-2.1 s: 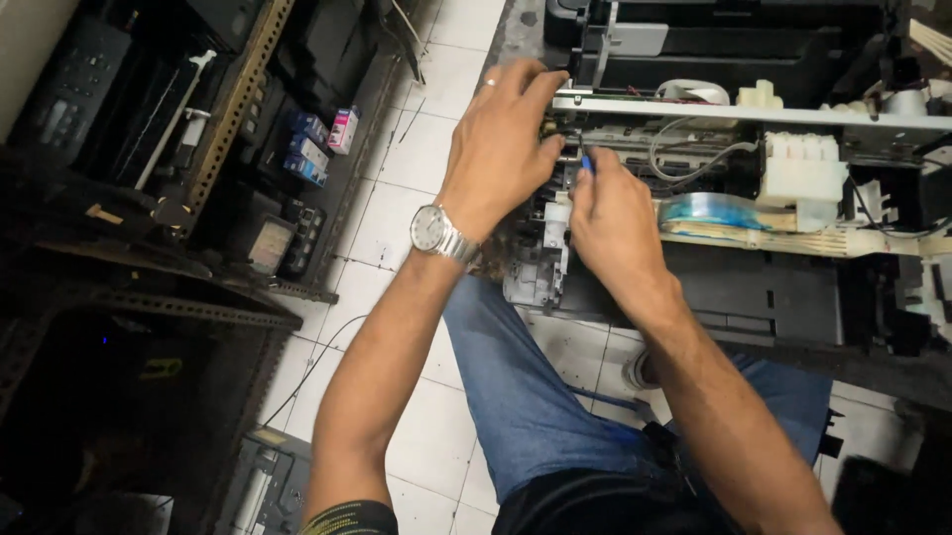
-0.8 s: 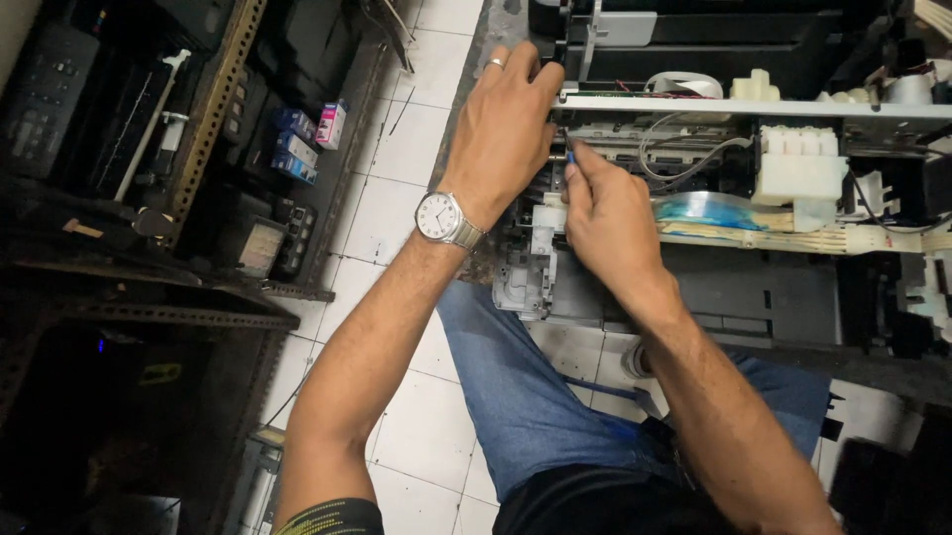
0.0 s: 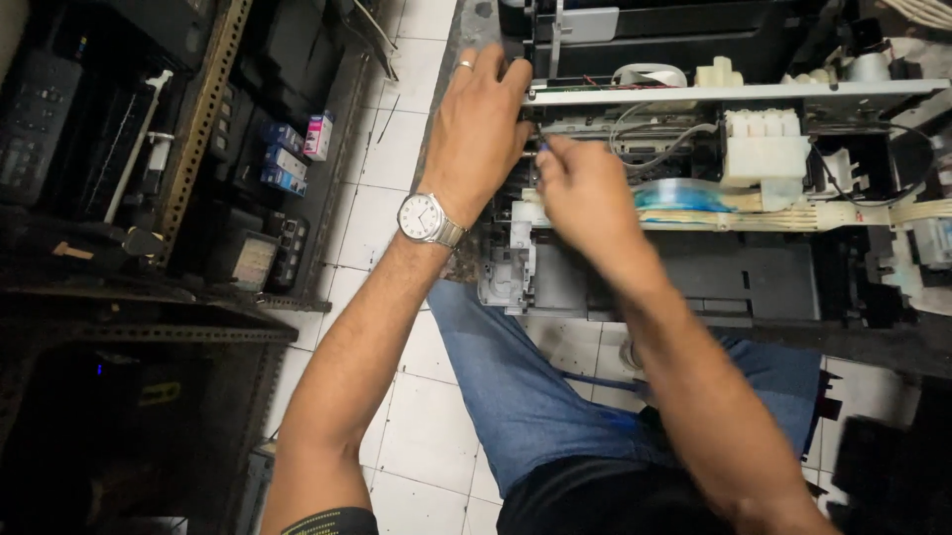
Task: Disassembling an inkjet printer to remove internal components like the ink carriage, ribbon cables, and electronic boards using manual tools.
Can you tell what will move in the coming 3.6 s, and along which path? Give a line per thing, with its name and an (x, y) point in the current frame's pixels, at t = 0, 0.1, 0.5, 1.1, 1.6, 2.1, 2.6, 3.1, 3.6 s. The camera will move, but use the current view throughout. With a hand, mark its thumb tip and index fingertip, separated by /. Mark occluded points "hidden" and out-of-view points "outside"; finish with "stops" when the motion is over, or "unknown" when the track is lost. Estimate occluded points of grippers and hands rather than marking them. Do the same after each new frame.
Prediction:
left hand: (519, 127)/(515, 92) (517, 126)/(515, 91) (512, 122)/(516, 88) (498, 115)/(514, 86) (508, 119)/(517, 91) (512, 122)/(515, 90) (485, 107)/(510, 93) (484, 112)/(514, 87) (472, 90)/(479, 79)
right hand: (545, 157)/(542, 150) (545, 147)/(538, 168) (558, 163)/(550, 138) (549, 160)/(548, 141) (541, 156)/(535, 168) (546, 158)/(540, 141) (550, 154)/(543, 138) (539, 153)/(526, 167) (541, 171)/(533, 156)

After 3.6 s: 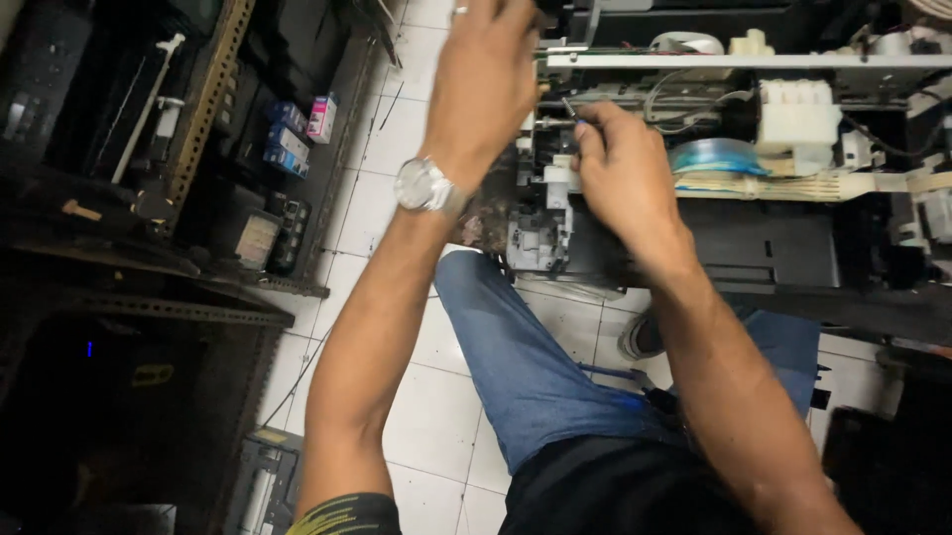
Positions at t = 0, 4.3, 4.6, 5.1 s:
left hand: (525, 39)/(533, 28) (571, 225)/(575, 213) stops
right hand: (583, 128)/(572, 116) (931, 311)/(937, 287) (913, 296)/(921, 290) (927, 276)/(913, 328)

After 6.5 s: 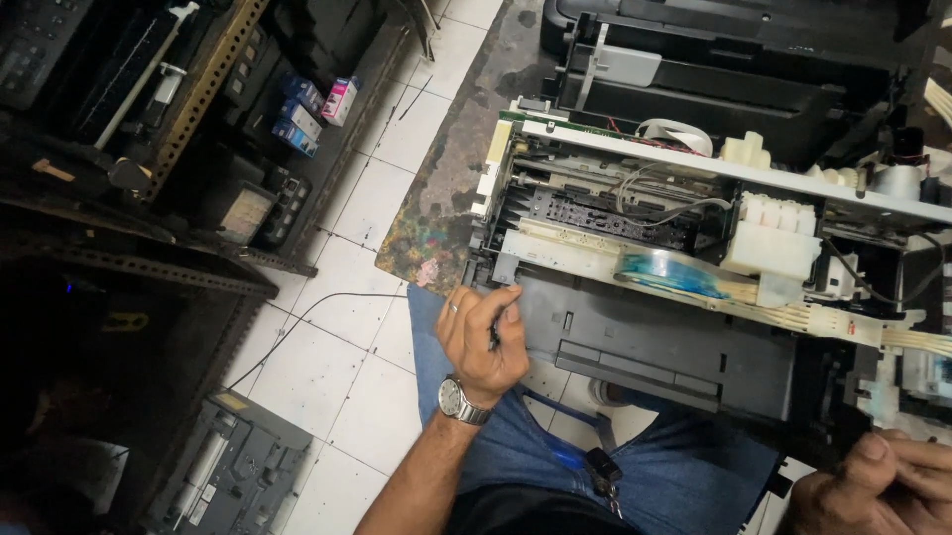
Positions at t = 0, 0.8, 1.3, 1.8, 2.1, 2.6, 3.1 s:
right hand: (881, 431)/(871, 457) (882, 431)/(866, 472) (880, 444)/(883, 479) (864, 442)/(875, 466) stops

